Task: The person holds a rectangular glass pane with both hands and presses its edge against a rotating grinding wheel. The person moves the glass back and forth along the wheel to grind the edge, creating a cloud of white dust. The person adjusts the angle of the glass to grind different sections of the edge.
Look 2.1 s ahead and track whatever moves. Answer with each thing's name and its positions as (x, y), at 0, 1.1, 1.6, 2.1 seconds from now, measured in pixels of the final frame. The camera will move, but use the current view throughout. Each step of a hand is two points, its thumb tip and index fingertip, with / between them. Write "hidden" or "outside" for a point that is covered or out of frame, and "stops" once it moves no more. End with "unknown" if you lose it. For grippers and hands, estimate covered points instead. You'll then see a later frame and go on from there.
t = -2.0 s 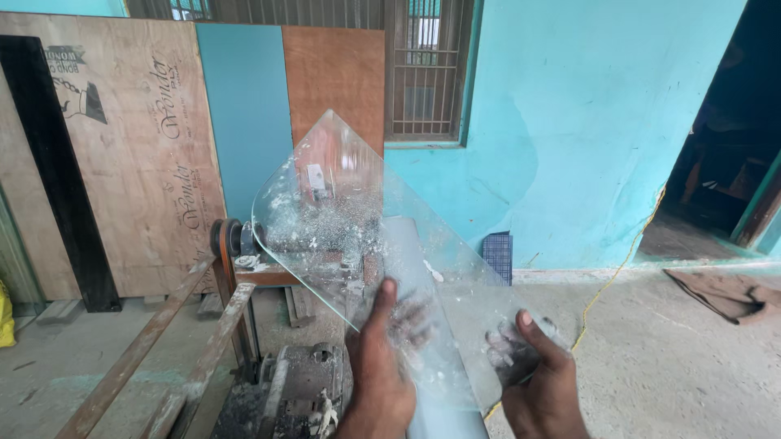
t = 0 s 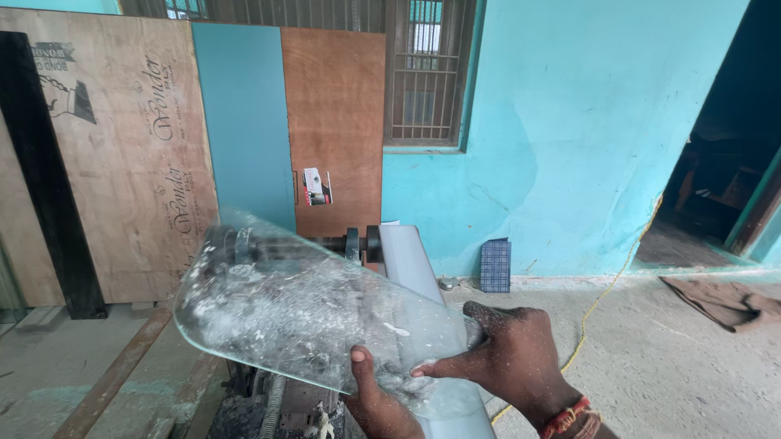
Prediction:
dusty glass pane with rounded corners: (336, 315) (332, 322) (321, 334) (322, 332)
right hand: (420, 374)/(455, 320) (427, 359)/(486, 327) (415, 358)/(475, 333) (420, 360)/(482, 344)

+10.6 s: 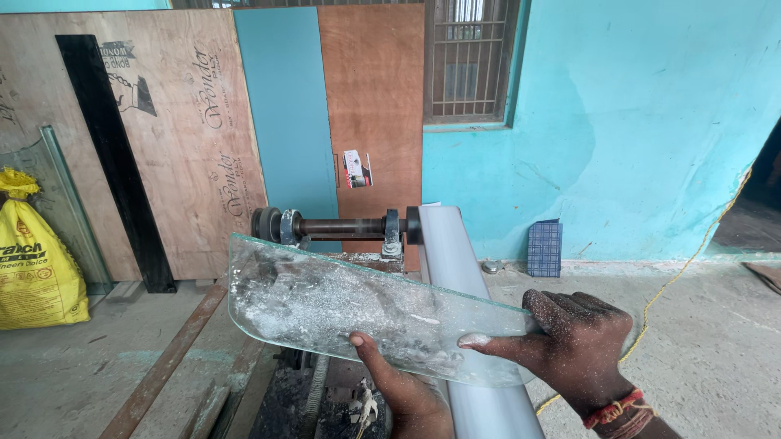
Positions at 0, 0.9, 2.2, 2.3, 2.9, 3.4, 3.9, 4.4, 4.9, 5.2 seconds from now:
dusty glass pane with rounded corners: (376, 315) (390, 306) (385, 285) (381, 290) (384, 300) (383, 303) (382, 304) (385, 303) stops
right hand: (476, 348)/(529, 311) (621, 288)/(597, 293) (535, 319)/(542, 315) (532, 325)/(529, 318) (553, 342)/(525, 322) (552, 346)/(530, 330) (545, 345)/(528, 329) (535, 340)/(537, 331) (538, 342)/(529, 328) (531, 345)/(534, 329)

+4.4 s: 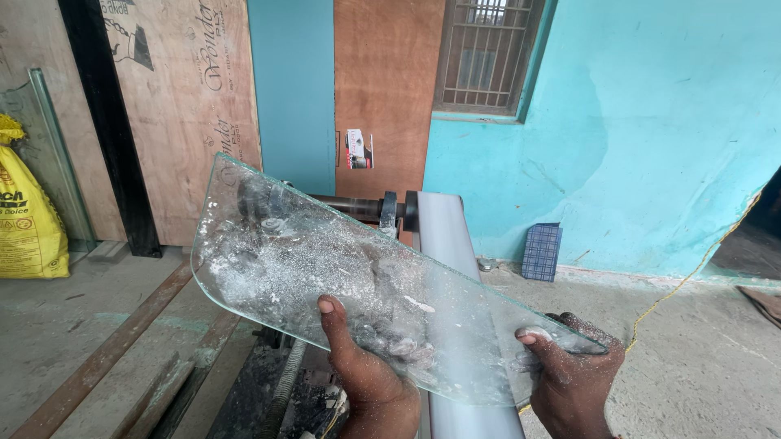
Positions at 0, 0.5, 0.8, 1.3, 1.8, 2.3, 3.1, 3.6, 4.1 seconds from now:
dusty glass pane with rounded corners: (372, 291) (376, 293) (377, 294) (380, 294) (381, 297) (383, 295) (393, 296) (386, 294) (380, 303)
right hand: (526, 346)/(528, 337) (529, 349)/(521, 334) (520, 351)/(526, 335) (528, 356)/(525, 337) (521, 351)/(531, 341) (528, 353)/(525, 337) (529, 338)/(543, 343) (541, 354)/(531, 340) (523, 344)/(563, 339)

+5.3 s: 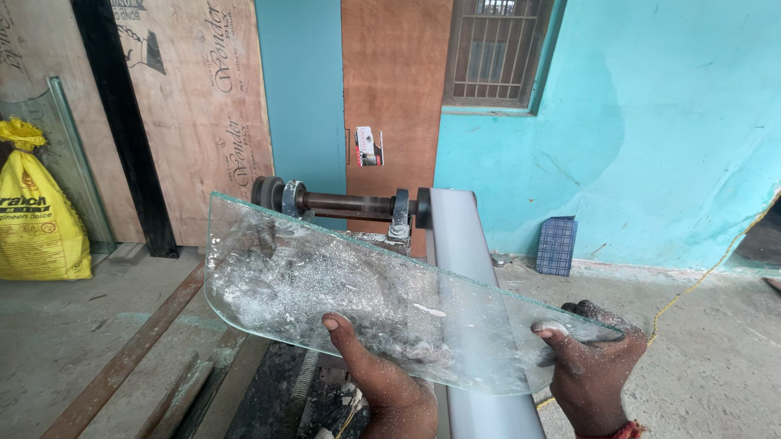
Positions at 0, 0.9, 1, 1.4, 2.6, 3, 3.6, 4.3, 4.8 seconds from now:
dusty glass pane with rounded corners: (386, 307) (377, 314) (374, 317) (369, 322) (373, 316) (382, 313) (382, 312) (386, 309) (391, 306)
right hand: (541, 334)/(545, 328) (540, 337)/(535, 320) (538, 336)/(533, 320) (516, 325)/(542, 329) (504, 309)/(519, 319) (529, 329)/(544, 315) (538, 336)/(538, 316) (548, 340)/(544, 323) (549, 349)/(549, 329)

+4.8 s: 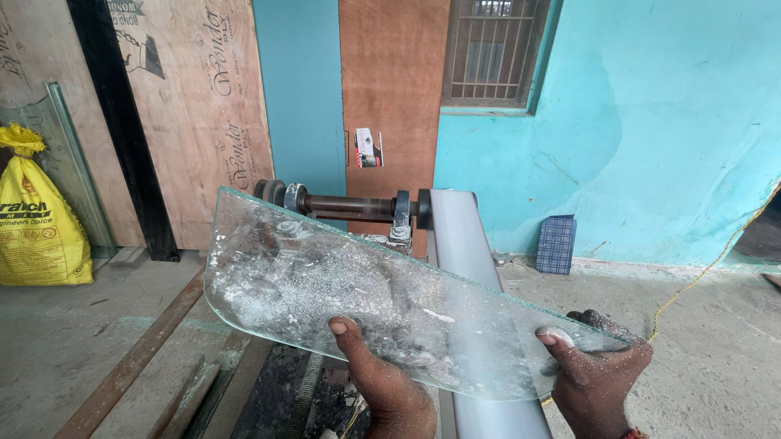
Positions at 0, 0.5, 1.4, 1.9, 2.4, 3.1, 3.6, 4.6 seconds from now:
dusty glass pane with rounded corners: (393, 307) (394, 307) (393, 308) (395, 304) (392, 305) (373, 311) stops
left hand: (334, 315)/(352, 323) (336, 316)/(353, 328) (335, 316)/(356, 325) (338, 314)/(358, 324) (336, 313)/(355, 327) (318, 324)/(340, 332) (320, 324)/(341, 331) (322, 325)/(341, 340)
right hand: (551, 349)/(551, 329) (556, 345)/(547, 328) (537, 337)/(558, 335) (534, 328)/(556, 339) (533, 326)/(554, 338) (518, 324)/(549, 323) (521, 338)/(536, 323) (529, 342)/(536, 320)

